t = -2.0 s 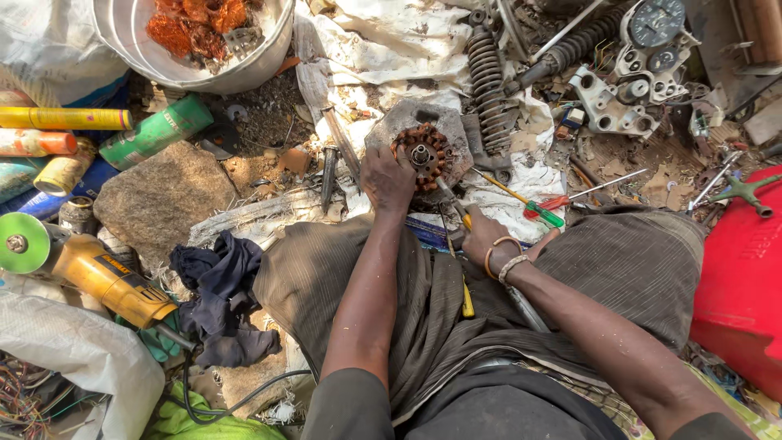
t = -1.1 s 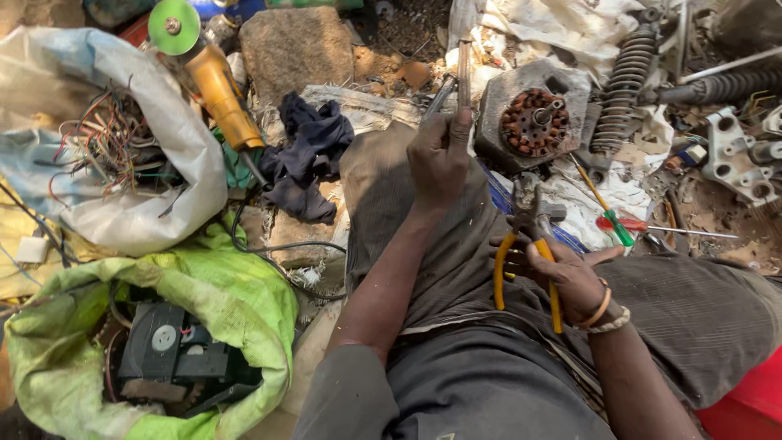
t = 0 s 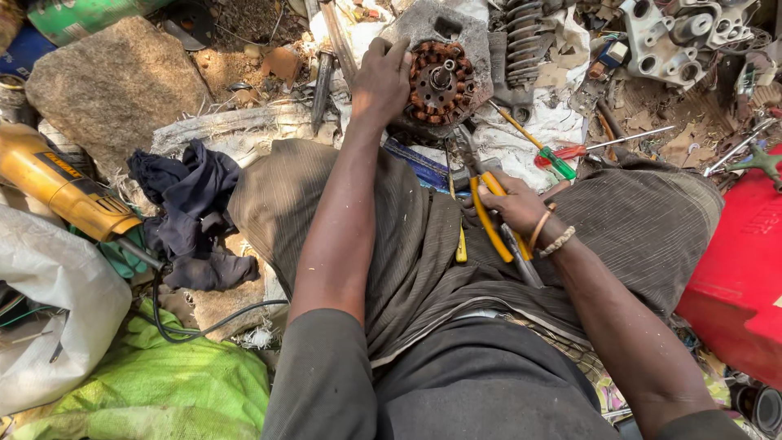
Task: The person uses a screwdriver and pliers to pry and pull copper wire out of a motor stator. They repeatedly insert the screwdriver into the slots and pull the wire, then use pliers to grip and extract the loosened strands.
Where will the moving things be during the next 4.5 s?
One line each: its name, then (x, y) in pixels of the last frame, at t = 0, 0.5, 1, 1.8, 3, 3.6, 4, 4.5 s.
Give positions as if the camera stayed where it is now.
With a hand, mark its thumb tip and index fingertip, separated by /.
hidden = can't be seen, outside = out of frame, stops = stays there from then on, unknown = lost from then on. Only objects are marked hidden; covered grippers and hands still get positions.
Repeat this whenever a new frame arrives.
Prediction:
yellow-handled pliers: (483, 189) (476, 179) (480, 162) (475, 158) (470, 180) (479, 168) (476, 167) (487, 171)
left hand: (407, 55)/(406, 49) (415, 61)/(402, 66) (402, 72)/(398, 91) (401, 74)/(398, 89) (425, 44)/(416, 50) (430, 65)/(407, 74) stops
right hand: (481, 192)/(475, 180) (469, 180)/(470, 160) (465, 158)/(462, 172) (469, 165)/(476, 152) (469, 178)/(460, 180) (478, 171)/(492, 169) (475, 192)/(474, 196) (489, 176)/(471, 174)

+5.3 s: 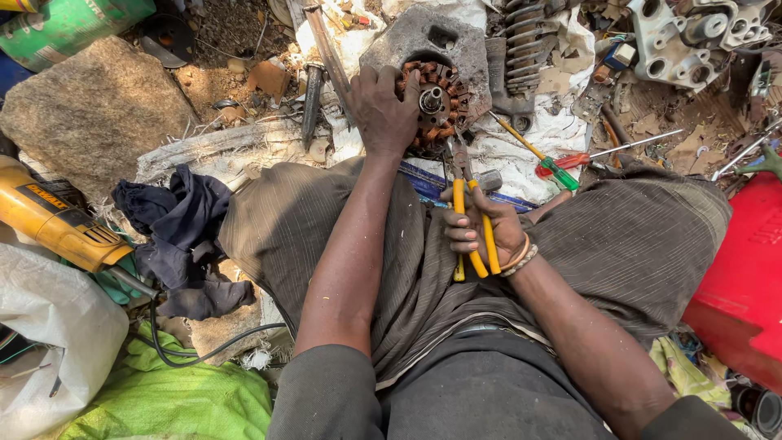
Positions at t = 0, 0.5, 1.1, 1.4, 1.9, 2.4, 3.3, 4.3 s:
yellow-handled pliers: (467, 196) (487, 161) (470, 220) (477, 192) (471, 189) (462, 194) (484, 167) (479, 230)
copper-wound motor stator: (431, 101) (429, 95) (438, 117) (440, 103) (439, 104) (436, 107) (437, 101) (461, 120)
left hand: (416, 72)/(398, 82) (415, 69)/(392, 78) (412, 73)/(403, 109) (422, 72)/(403, 79) (422, 81)/(402, 82) (417, 75)/(403, 88) (413, 76)/(400, 86) (385, 102)/(388, 133)
right hand: (481, 186)/(450, 195) (507, 204)/(508, 178) (464, 223)/(456, 225) (465, 202)/(468, 191) (465, 192)/(459, 198) (454, 201)/(447, 199) (475, 187)/(501, 170) (486, 243)/(468, 238)

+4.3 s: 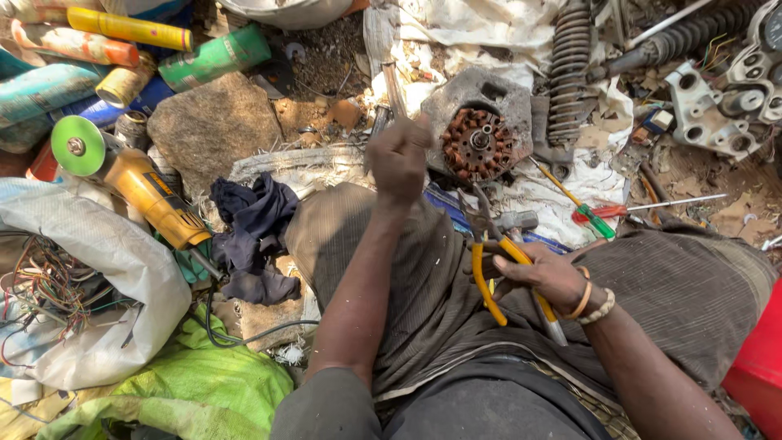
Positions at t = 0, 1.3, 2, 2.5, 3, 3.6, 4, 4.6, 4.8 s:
yellow-handled pliers: (492, 248) (493, 233) (512, 220) (485, 231) (522, 218) (496, 237) (488, 229) (520, 231) (492, 242)
left hand: (416, 122)/(418, 151) (448, 127)/(442, 126) (460, 118)/(451, 127) (450, 124)/(448, 125) (453, 116)/(449, 117) (458, 110)/(455, 111) (459, 120)/(454, 122) (455, 110)/(451, 112) (491, 171)/(480, 175)
right hand: (497, 258)/(483, 257) (487, 239)/(488, 238) (502, 228)/(510, 237) (491, 224)/(469, 224) (534, 244)/(539, 219) (499, 242)/(482, 239) (500, 230)/(472, 229) (507, 241)/(516, 232) (483, 246)/(478, 257)

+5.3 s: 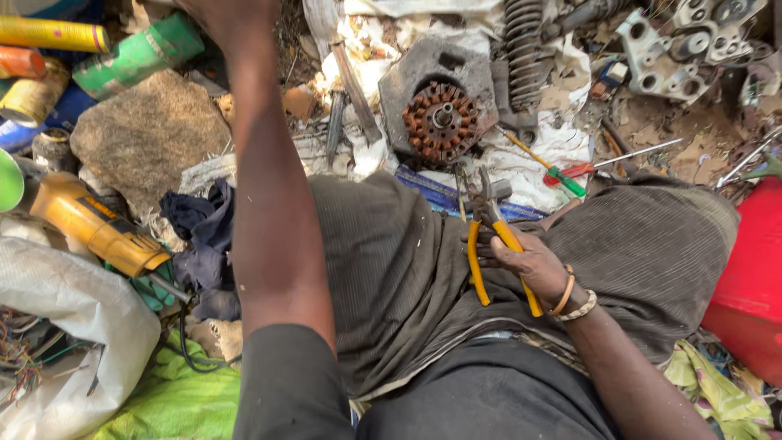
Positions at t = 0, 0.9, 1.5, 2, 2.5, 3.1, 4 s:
yellow-handled pliers: (491, 232) (498, 179) (496, 186) (479, 204) (481, 202) (473, 197) (499, 176)
left hand: outside (425, 101)/(410, 95) (418, 111)/(410, 93) (473, 127)/(461, 151) (446, 87)/(427, 94) (426, 84)/(419, 95) (446, 91)/(429, 87)
right hand: (494, 240)/(485, 235) (501, 198)/(504, 163) (490, 189)/(473, 197) (483, 205)/(475, 214) (482, 203)/(475, 202) (489, 192)/(454, 194) (517, 192)/(502, 152)

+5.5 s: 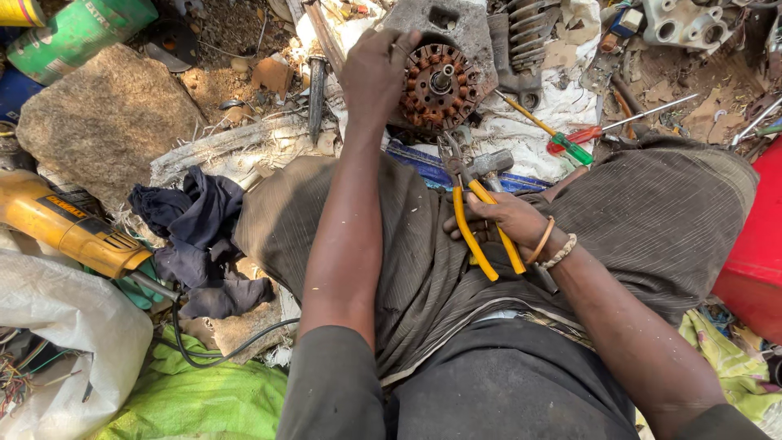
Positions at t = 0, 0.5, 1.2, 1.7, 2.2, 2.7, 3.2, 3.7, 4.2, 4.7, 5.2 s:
yellow-handled pliers: (469, 194) (468, 184) (500, 159) (444, 222) (485, 224) (457, 201) (474, 172) (448, 185) (444, 204) (456, 180) (454, 184)
copper-wound motor stator: (439, 86) (447, 91) (442, 89) (434, 106) (434, 106) (435, 104) (431, 94) (424, 97) (426, 100) (431, 95) (433, 91)
left hand: (418, 34)/(403, 49) (432, 62)/(402, 72) (409, 37)/(401, 50) (383, 138)/(394, 164) outside (428, 65)/(428, 50) (410, 54)/(397, 68) (402, 59)/(398, 63) (382, 58)/(384, 101) (421, 72)/(399, 74) (416, 69)/(395, 69)
right hand: (468, 198)/(453, 210) (474, 181)/(442, 184) (480, 173)/(495, 163) (441, 251)/(435, 204) (491, 240)/(468, 229) (457, 204)/(454, 212) (467, 187)/(473, 172) (439, 203)/(455, 209) (442, 211)/(441, 215) (457, 199)/(469, 172) (457, 181)/(438, 183)

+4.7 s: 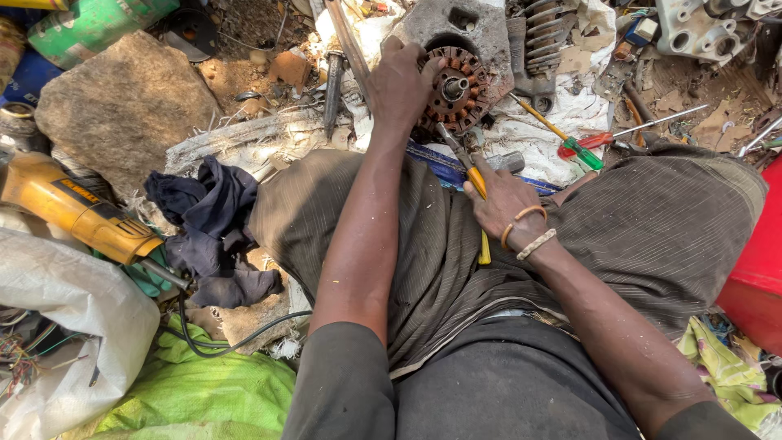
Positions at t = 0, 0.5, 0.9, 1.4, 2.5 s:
yellow-handled pliers: (473, 175) (471, 179) (480, 184) (496, 233) (528, 118)
copper-wound motor stator: (452, 89) (454, 85) (434, 93) (455, 95) (451, 92)
left hand: (444, 66)/(421, 67) (439, 62)/(417, 62) (402, 68)/(408, 60) outside (450, 150)/(433, 42)
right hand: (473, 194)/(486, 167) (475, 176)/(456, 176) (476, 185)/(467, 196) (508, 244)/(501, 251) (523, 141)/(536, 117)

